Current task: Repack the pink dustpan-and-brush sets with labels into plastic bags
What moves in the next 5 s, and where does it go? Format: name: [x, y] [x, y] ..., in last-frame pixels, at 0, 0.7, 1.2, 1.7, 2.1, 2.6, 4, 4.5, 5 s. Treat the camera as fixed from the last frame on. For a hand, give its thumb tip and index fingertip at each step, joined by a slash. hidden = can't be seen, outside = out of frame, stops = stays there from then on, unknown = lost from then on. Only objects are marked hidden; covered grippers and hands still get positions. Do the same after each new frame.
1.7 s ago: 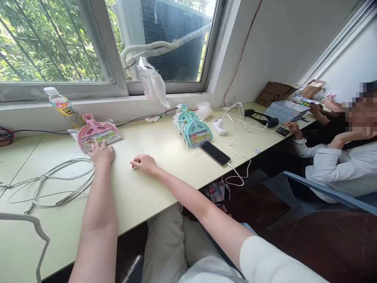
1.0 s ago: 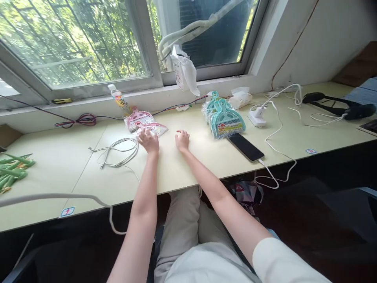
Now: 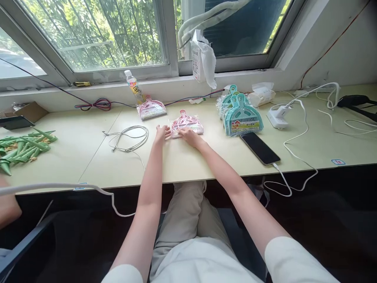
pink dustpan: [187, 125] [170, 118] [176, 118] [178, 119] [179, 120] [163, 116] [172, 129] [175, 133] [188, 123]
small pink brush with white bristles: [186, 123] [170, 117] [176, 117] [178, 119] [179, 120] [163, 116] [172, 129] [176, 133] [187, 124]
colorful paper label: [188, 128] [167, 123] [175, 132] [182, 129] [184, 132] [196, 137] [195, 140] stops
clear plastic bag: [187, 127] [172, 118] [179, 118] [179, 118] [180, 118] [165, 116] [169, 128] [170, 132] [128, 135]
left hand: [167, 126]/[160, 123] [172, 131]/[169, 122] [173, 128]/[176, 124] unknown
right hand: [182, 134]/[177, 135] [184, 125]/[182, 128] [187, 124]/[191, 122] [192, 120]/[193, 120] [191, 121]/[193, 121] [202, 123]/[206, 114] [181, 128]/[182, 125] [186, 129]/[184, 125] [199, 122]/[202, 115]

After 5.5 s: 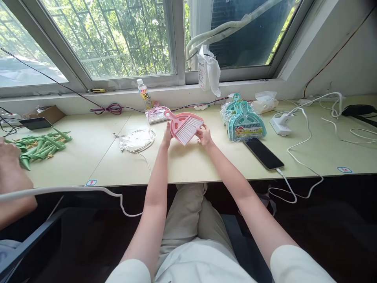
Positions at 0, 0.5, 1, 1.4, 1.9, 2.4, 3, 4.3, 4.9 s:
pink dustpan: [186, 127] [168, 124] [176, 129] [178, 131] [184, 133] [192, 138] [193, 138] hidden [177, 142]
small pink brush with white bristles: [184, 128] [168, 124] [176, 130] [178, 131] [183, 134] [190, 137] [193, 137] [200, 137] [202, 141]
colorful paper label: [202, 134] [202, 132] [211, 132] [214, 132] [219, 134] stops
right hand: [197, 128]/[200, 123] [194, 136]/[196, 129] [207, 135]/[201, 129] [212, 135]/[204, 128] [194, 128]/[191, 125] [190, 130]/[192, 132] [192, 129]/[193, 133] [200, 130]/[202, 132] [201, 134]/[205, 133]

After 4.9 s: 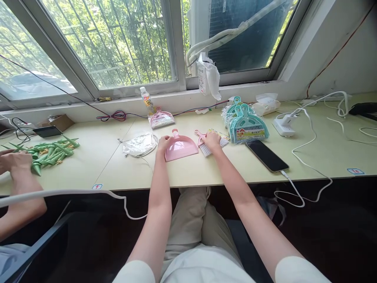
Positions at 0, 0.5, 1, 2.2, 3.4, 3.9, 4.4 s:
pink dustpan: [180, 146] [180, 147] [194, 151] [198, 149] [172, 128] [173, 130] [177, 127]
small pink brush with white bristles: [204, 145] [204, 135] [193, 149] [196, 150] [172, 128] [173, 130] [177, 127]
colorful paper label: [222, 141] [222, 141] [222, 141] [222, 141] [203, 140] [190, 150] [194, 134]
left hand: [174, 137]/[173, 141] [174, 139]/[169, 144] [179, 139]/[182, 135] [185, 142]/[188, 141] [173, 132]/[167, 128] [175, 132]/[170, 127] [182, 135]/[173, 127]
right hand: [203, 137]/[207, 136] [204, 130]/[206, 130] [190, 141]/[193, 141] [190, 143]/[192, 144] [203, 140]/[198, 132] [197, 151]/[195, 145] [188, 135]/[191, 135]

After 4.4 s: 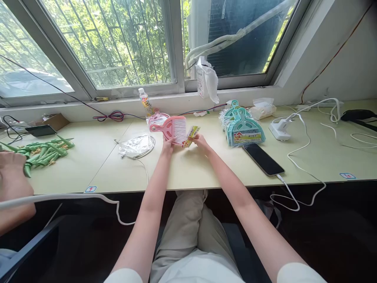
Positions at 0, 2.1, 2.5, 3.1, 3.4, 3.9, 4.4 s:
pink dustpan: [174, 129] [191, 130] [192, 133] [194, 134] [193, 133] [191, 135] [194, 130]
small pink brush with white bristles: [174, 129] [189, 130] [191, 133] [192, 134] [191, 133] [190, 135] [193, 129]
colorful paper label: [191, 137] [200, 130] [200, 133] [201, 134] [201, 132] [198, 134] [201, 130]
clear plastic bag: [136, 146] [158, 125] [157, 134] [154, 137] [163, 137] [160, 135] [163, 124]
left hand: [180, 137]/[171, 128] [163, 136]/[169, 134] [159, 137]/[162, 135] [167, 139]/[171, 137] [174, 143]/[180, 142] [165, 141]/[170, 136] [165, 136]/[166, 125]
right hand: [186, 137]/[189, 137] [201, 131]/[199, 133] [202, 133]/[199, 136] [203, 134]/[201, 136] [204, 133]/[201, 135] [202, 134]/[200, 136] [204, 131]/[201, 133]

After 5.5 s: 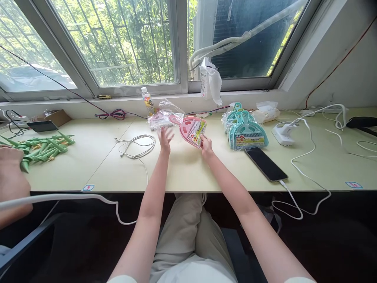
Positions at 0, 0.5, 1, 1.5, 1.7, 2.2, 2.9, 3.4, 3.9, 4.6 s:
clear plastic bag: [167, 116] [180, 120] [183, 120] [184, 121] [185, 120] [189, 123] [196, 122] [194, 120] [198, 124] [193, 126]
left hand: [164, 127]/[165, 123] [182, 131]/[186, 129] [179, 128]/[184, 128] [179, 129]/[175, 124] [181, 129]/[176, 124] [195, 138]/[189, 129] [201, 142]/[194, 131] [195, 140]/[184, 128] unknown
right hand: [200, 134]/[199, 135] [193, 132]/[194, 134] [196, 132]/[197, 133] [196, 134]/[197, 133] [197, 132]/[198, 133] [199, 133]/[199, 134] [204, 128]/[202, 132] [204, 127]/[198, 129] [200, 131]/[203, 131] [195, 135]/[198, 132]

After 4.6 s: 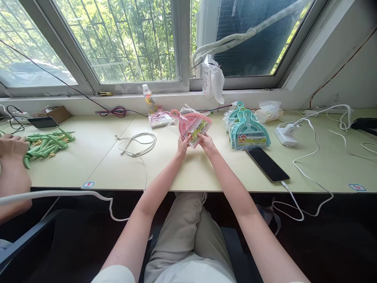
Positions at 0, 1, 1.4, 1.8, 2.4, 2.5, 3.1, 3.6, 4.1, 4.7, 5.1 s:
pink dustpan: [194, 127] [195, 126] [196, 126] [195, 127] [185, 132] [189, 136] [187, 133] [187, 136] [191, 135] stops
small pink brush with white bristles: [193, 126] [195, 125] [196, 125] [195, 126] [185, 132] [188, 135] [186, 132] [186, 135] [191, 134] stops
colorful paper label: [199, 131] [199, 131] [200, 132] [200, 132] [188, 135] [190, 139] [188, 135] [187, 139] [193, 139] stops
clear plastic bag: [194, 125] [195, 126] [196, 126] [196, 127] [186, 133] [189, 137] [187, 134] [187, 137] [192, 136] stops
left hand: [193, 135]/[190, 132] [190, 136]/[190, 133] [191, 136]/[189, 132] [192, 137]/[189, 129] [177, 136]/[179, 131] [181, 139]/[184, 135] [175, 135]/[180, 132] [178, 134]/[183, 134] [184, 146]/[187, 140] [185, 138]/[185, 135] [183, 138]/[183, 136]
right hand: [196, 134]/[198, 131] [197, 135]/[200, 131] [197, 134]/[200, 132] [200, 132]/[200, 132] [200, 135]/[199, 131] [203, 130]/[203, 131] [197, 137]/[199, 124] [199, 134]/[198, 134] [201, 137]/[202, 130] [206, 133]/[204, 130] [207, 135]/[208, 129]

